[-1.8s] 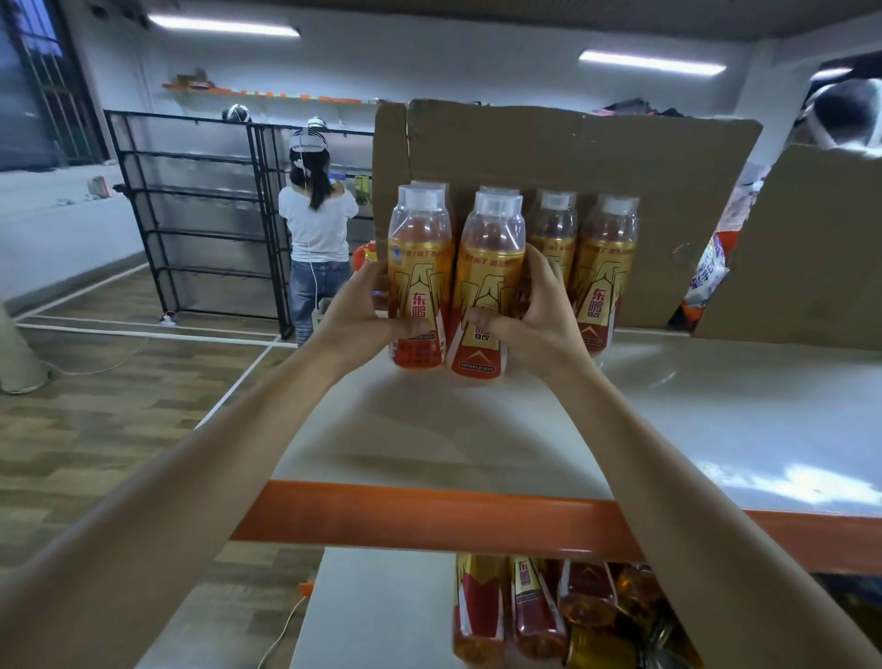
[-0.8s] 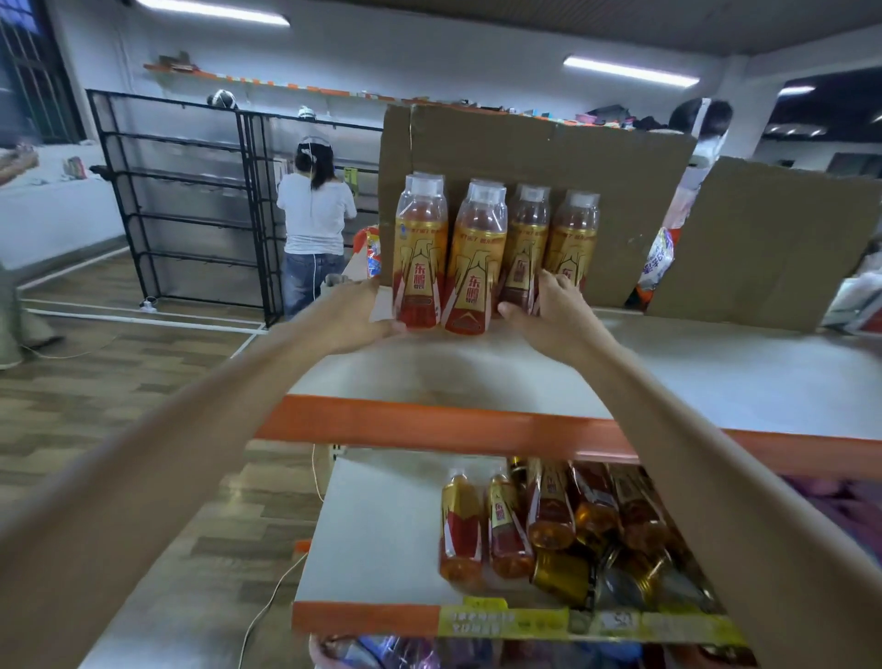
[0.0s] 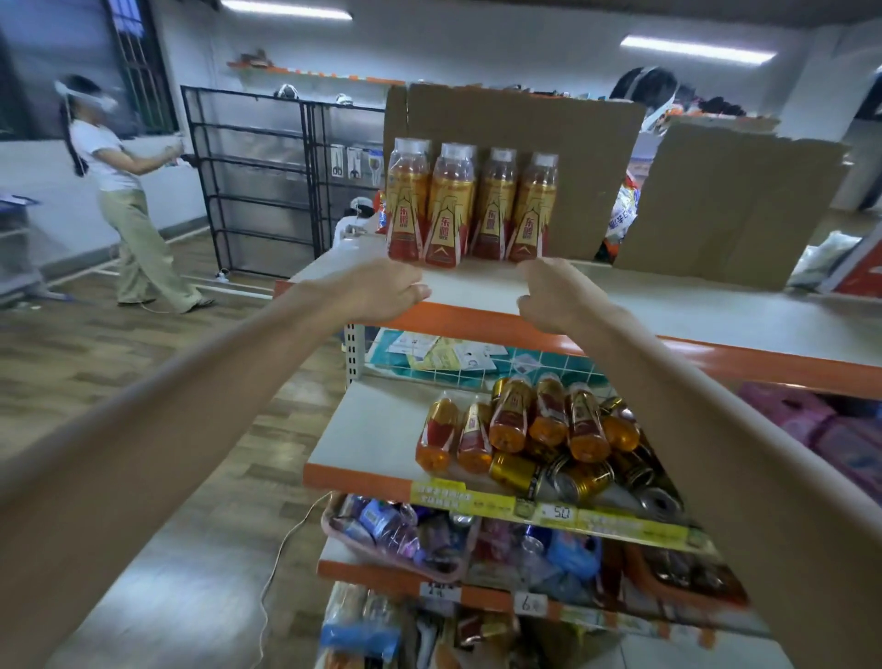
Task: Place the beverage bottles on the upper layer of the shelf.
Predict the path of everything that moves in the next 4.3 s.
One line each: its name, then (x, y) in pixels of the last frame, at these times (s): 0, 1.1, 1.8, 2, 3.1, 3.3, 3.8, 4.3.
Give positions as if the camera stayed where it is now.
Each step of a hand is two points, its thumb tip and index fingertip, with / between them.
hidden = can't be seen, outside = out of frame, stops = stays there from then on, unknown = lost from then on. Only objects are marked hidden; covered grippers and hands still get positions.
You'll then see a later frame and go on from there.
amber drink bottle with red and gold label: (438, 432) (438, 432) (438, 432) (438, 432) (436, 426) (427, 418) (397, 394) (393, 396)
amber drink bottle with red and gold label: (511, 414) (511, 414) (511, 414) (511, 414) (503, 408) (500, 409) (484, 399) (438, 391)
left hand: (428, 286)/(406, 300) (396, 503)/(374, 515) (430, 423)/(413, 439) (440, 413)/(430, 428) (452, 423)/(435, 422) (440, 417)/(426, 413) (389, 420)/(403, 384) (394, 413)/(399, 380)
right hand: (537, 299)/(534, 303) (416, 499)/(422, 487) (470, 413)/(477, 406) (494, 398)/(506, 393) (484, 407)/(517, 394) (487, 408)/(513, 395) (471, 395)/(494, 390) (428, 399)/(456, 396)

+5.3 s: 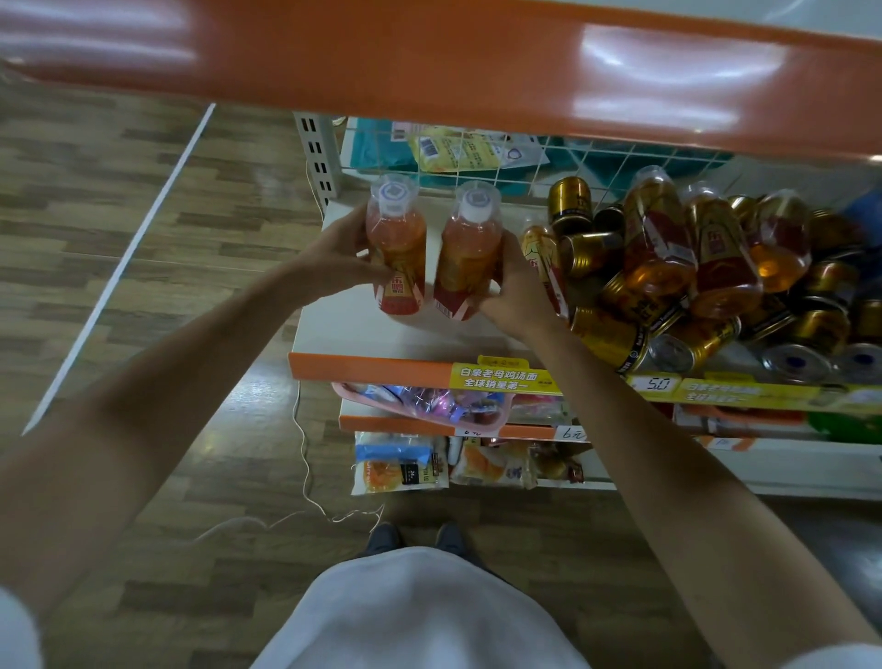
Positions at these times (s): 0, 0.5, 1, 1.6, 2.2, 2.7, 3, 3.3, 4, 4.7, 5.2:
amber drink bottle with red and gold label: (397, 248) (396, 247) (398, 248) (400, 248) (359, 245) (366, 254) (374, 262) (381, 301) (499, 420) hidden hidden
amber drink bottle with red and gold label: (469, 251) (462, 251) (455, 245) (450, 241) (443, 242) (445, 242) (459, 258) (477, 314) (763, 638) hidden hidden
left hand: (396, 282)/(402, 220) (395, 298)/(399, 227) (363, 312)/(353, 250) (418, 302)/(403, 241) (378, 298)/(368, 244) (385, 299)/(373, 239) (402, 311)/(382, 243) (419, 361)/(402, 295) (535, 515)/(520, 381) unknown
right hand: (461, 302)/(484, 234) (453, 297)/(478, 230) (435, 290)/(475, 230) (442, 301)/(472, 229) (418, 289)/(457, 240) (416, 267)/(456, 238) (422, 283)/(458, 246) (425, 324)/(469, 276) (568, 478)/(638, 377) unknown

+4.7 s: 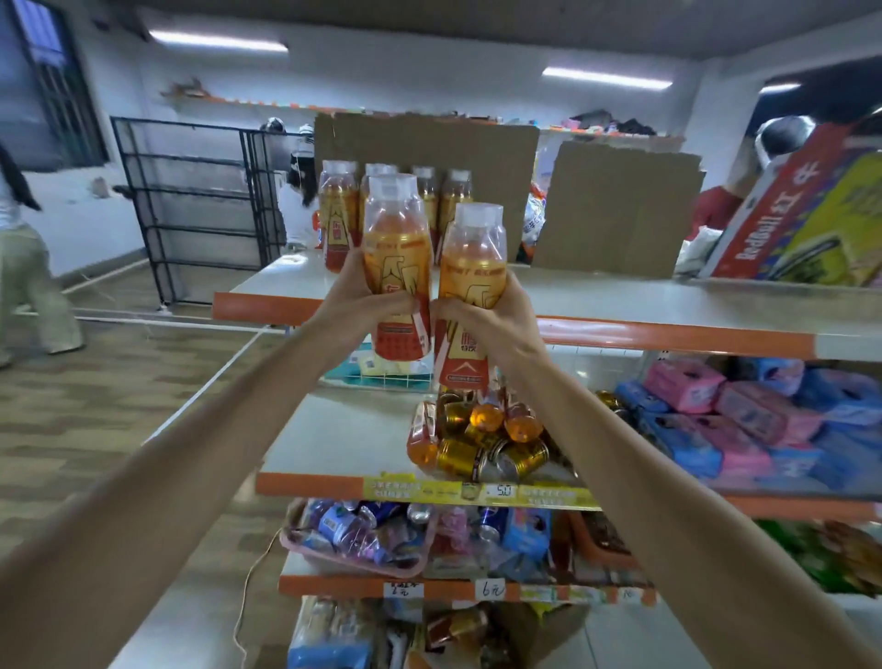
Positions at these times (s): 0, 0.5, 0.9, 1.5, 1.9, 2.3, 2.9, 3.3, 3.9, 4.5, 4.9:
amber drink bottle with red and gold label: (398, 269) (408, 223) (411, 232) (419, 237) (418, 234) stops
amber drink bottle with red and gold label: (470, 297) (487, 232) (467, 229) (463, 237) (463, 238) (458, 234) stops
left hand: (423, 311)/(398, 258) (428, 254)/(406, 218) (428, 255)/(405, 225) (439, 255)/(414, 226) (431, 268)/(396, 239) (422, 260)/(405, 249) (417, 255)/(403, 248) (420, 253)/(405, 247) (412, 239)/(395, 260) (380, 251)/(361, 275) (386, 294)/(365, 322)
right hand: (436, 305)/(462, 279) (456, 235)/(470, 224) (434, 226)/(461, 219) (443, 248)/(462, 228) (457, 279)/(471, 253) (452, 272)/(468, 247) (446, 262)/(462, 248) (441, 264)/(461, 248) (464, 253)/(476, 254) (464, 268)/(464, 280) (453, 312)/(448, 313)

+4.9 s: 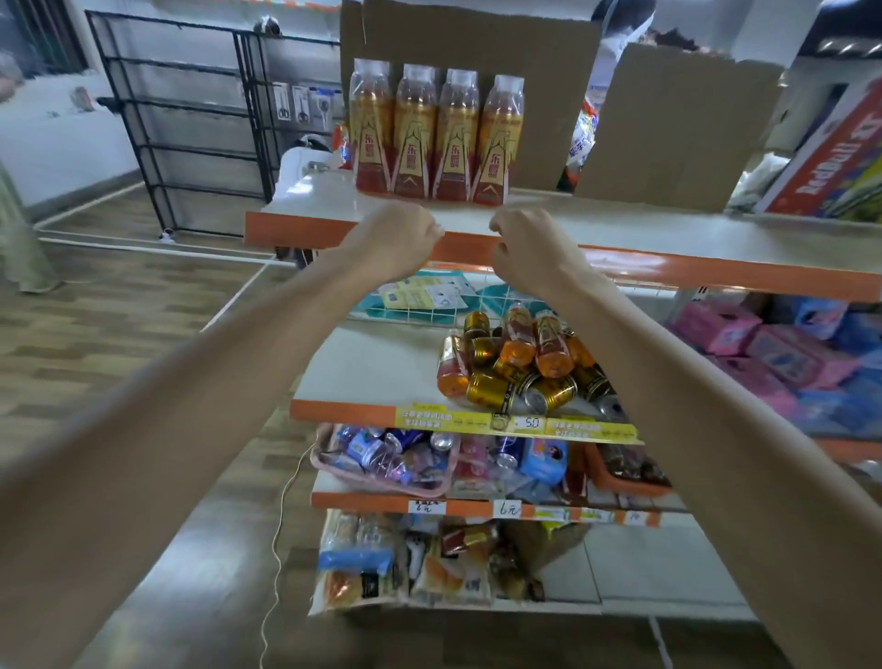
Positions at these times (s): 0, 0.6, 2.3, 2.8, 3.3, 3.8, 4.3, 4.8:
amber drink bottle with red and gold label: (453, 363) (453, 363) (452, 362) (443, 361) (420, 347) (418, 345) (400, 331) (392, 336)
amber drink bottle with red and gold label: (518, 335) (518, 335) (514, 338) (512, 336) (509, 335) (502, 336) (459, 332) (438, 337)
left hand: (439, 217)/(416, 248) (438, 399)/(416, 409) (465, 348)/(447, 353) (455, 355)/(441, 360) (425, 352)/(417, 353) (422, 350)/(416, 353) (412, 347)/(392, 324) (407, 362)/(379, 325)
right hand: (510, 240)/(502, 241) (529, 411)/(527, 409) (502, 323)/(511, 326) unknown

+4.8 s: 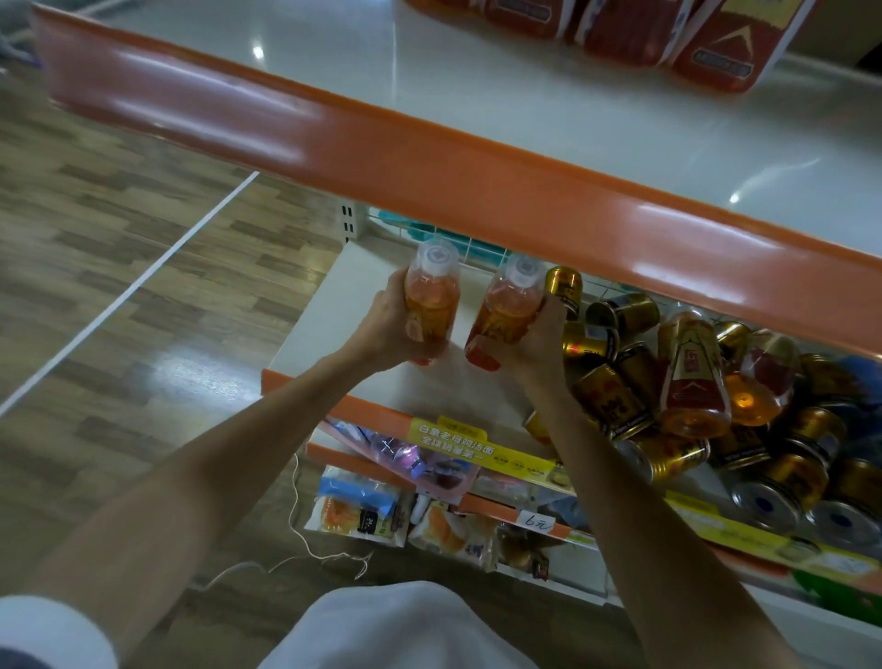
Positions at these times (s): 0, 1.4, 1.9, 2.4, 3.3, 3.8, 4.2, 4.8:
amber drink bottle with red and gold label: (430, 302) (423, 286) (420, 282) (378, 356) outside hidden hidden outside
amber drink bottle with red and gold label: (504, 314) (500, 314) (493, 313) (503, 397) outside hidden hidden outside
left hand: (444, 351)/(414, 275) (440, 327)/(417, 289) (442, 320)/(416, 286) (416, 380)/(381, 328) (407, 539)/(364, 405) unknown
right hand: (469, 346)/(520, 303) (465, 335)/(515, 301) (471, 329)/(514, 305) (465, 386)/(527, 349) (496, 581)/(615, 442) unknown

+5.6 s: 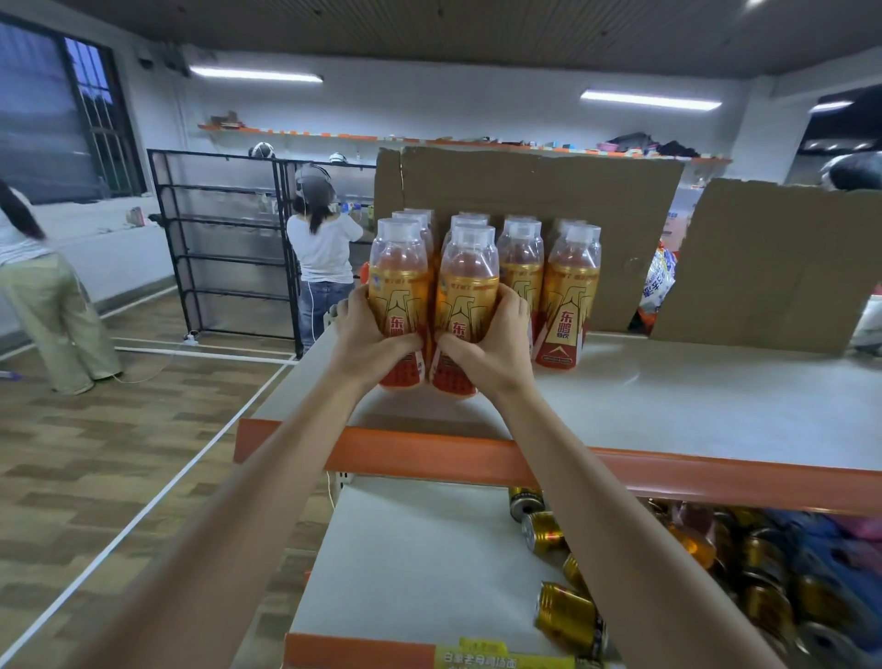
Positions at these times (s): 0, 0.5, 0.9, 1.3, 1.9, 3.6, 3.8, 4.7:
amber drink bottle with red and gold label: (643, 539) (643, 539) (643, 539) (643, 539) (643, 539) (643, 539) (644, 538) (617, 540)
amber drink bottle with red and gold label: (693, 535) (693, 535) (693, 535) (693, 535) (693, 535) (693, 535) (696, 523) (661, 532)
left hand: (420, 344)/(384, 301) (415, 339)/(388, 296) (422, 340)/(389, 292) (425, 344)/(393, 302) (497, 473)/(504, 426) (667, 572)/(649, 573) (649, 533)/(632, 529) (645, 526)/(636, 529)
right hand: (440, 336)/(483, 293) (441, 332)/(485, 282) (440, 332)/(485, 285) (455, 337)/(493, 305) (529, 472)/(529, 448) (697, 568)/(702, 573) (706, 542)/(709, 547) (684, 503)/(700, 529)

